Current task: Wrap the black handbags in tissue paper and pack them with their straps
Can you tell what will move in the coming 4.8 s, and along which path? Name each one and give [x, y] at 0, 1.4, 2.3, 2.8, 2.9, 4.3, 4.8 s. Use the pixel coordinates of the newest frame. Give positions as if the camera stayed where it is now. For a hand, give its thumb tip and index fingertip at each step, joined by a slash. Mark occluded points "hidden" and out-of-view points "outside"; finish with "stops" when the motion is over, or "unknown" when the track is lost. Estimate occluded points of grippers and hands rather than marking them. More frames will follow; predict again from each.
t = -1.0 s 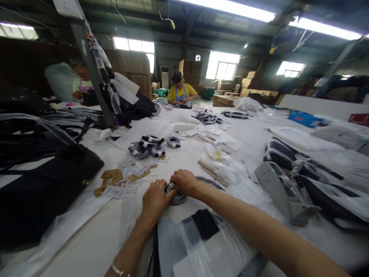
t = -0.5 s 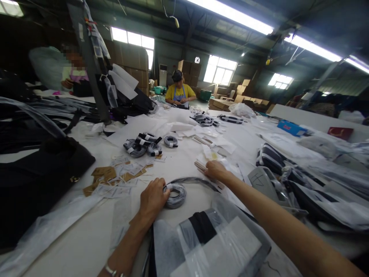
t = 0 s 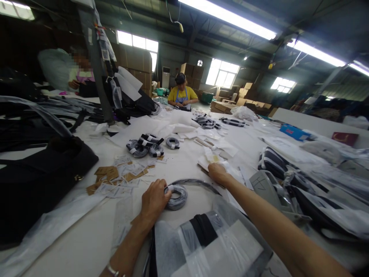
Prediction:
brown cardboard strip: [204, 168] [207, 166] [168, 180] [166, 180] [164, 177] [175, 198] [173, 200]
left hand: [167, 191]/[166, 190] [169, 190]/[166, 188] [177, 183]/[176, 180] [175, 181]/[174, 179] [175, 181]/[175, 179] [167, 188]/[170, 174] [166, 191]/[170, 179]
right hand: [205, 173]/[208, 170] [213, 171]/[211, 166] [188, 180]/[188, 175] [180, 186]/[182, 182] [174, 185]/[174, 186] [181, 198]/[181, 204] [180, 202]/[179, 206]

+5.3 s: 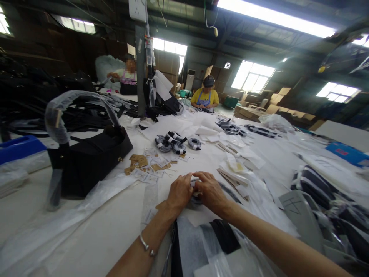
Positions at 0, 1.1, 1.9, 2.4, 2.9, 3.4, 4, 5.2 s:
brown cardboard strip: hidden [191, 176] [192, 172] [196, 177] [202, 189] [199, 190] [199, 188] [193, 184]
right hand: [197, 188]/[194, 190] [195, 188]/[188, 182] [199, 183]/[200, 181] [202, 190]/[202, 183] [201, 194]/[200, 189] [202, 191]/[199, 191] [201, 190]/[196, 190] [196, 185]/[193, 181]

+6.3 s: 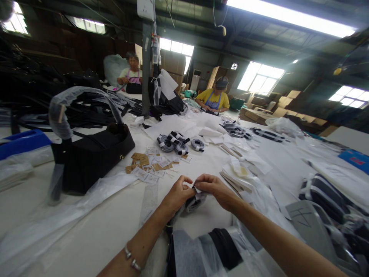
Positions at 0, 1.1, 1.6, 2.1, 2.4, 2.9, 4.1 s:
coiled strap in plastic wrap: [195, 200] [192, 198] [190, 201] [193, 204] [193, 205] [196, 208] [196, 210]
brown cardboard strip: [194, 185] [189, 176] [190, 178] [188, 179] [191, 179] [196, 182] hidden
left hand: [198, 190]/[193, 183] [192, 185]/[190, 180] [193, 184]/[190, 181] [194, 186]/[190, 186] [194, 184]/[189, 187] [194, 189]/[192, 188] [188, 200]/[191, 198]
right hand: [195, 185]/[197, 185] [224, 175]/[222, 166] [193, 193]/[189, 197] [190, 187]/[189, 190] [192, 188]/[191, 190] [193, 193]/[194, 186] [191, 194]/[191, 194]

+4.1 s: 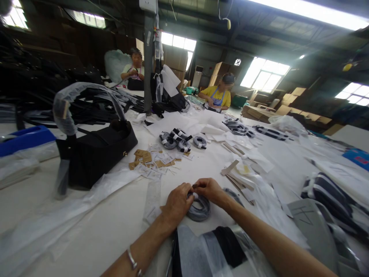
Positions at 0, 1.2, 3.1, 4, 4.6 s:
coiled strap in plastic wrap: [198, 207] [198, 210] [195, 198] [208, 201] [209, 200]
tissue-wrapped black handbag: [219, 252] [219, 252] [236, 276] [209, 265] [210, 265]
left hand: [190, 197]/[194, 195] [190, 198]/[193, 193] [201, 197]/[200, 200] stops
right hand: [193, 191]/[194, 191] [198, 197]/[195, 196] unknown

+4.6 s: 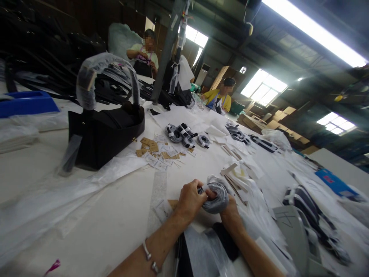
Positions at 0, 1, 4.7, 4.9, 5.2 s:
tissue-wrapped black handbag: [213, 251] [231, 266] hidden hidden hidden
black handbag with gold clasp: [107, 136] [107, 136] [166, 143] [203, 199] [205, 230]
left hand: [206, 194]/[206, 189] [208, 186]/[204, 182] [125, 114]/[112, 107] [181, 173]/[171, 167] [190, 201]/[180, 191]
right hand: [208, 192]/[209, 196] [224, 185]/[221, 183] unknown

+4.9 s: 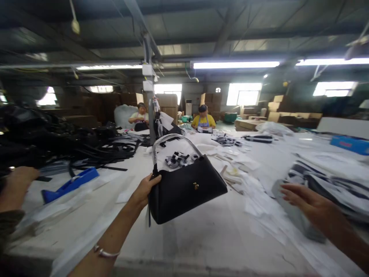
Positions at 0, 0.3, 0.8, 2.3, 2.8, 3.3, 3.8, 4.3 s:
black handbag with gold clasp: [186, 189] [200, 213] [200, 214] [199, 212] [199, 198] [192, 204] [200, 211] [200, 213]
left hand: [164, 175]/[163, 176] [184, 197]/[179, 195] [197, 198]/[196, 192] [202, 220]/[204, 213] [219, 209]/[222, 192] [189, 203]/[187, 196] [185, 223]/[196, 212] [199, 231]/[196, 222]
right hand: [284, 191]/[281, 191] [234, 207]/[229, 197] [222, 213]/[218, 202] [204, 204]/[201, 208] [206, 202]/[199, 207] [212, 221]/[204, 199] [220, 224]/[206, 213] [205, 229]/[203, 223]

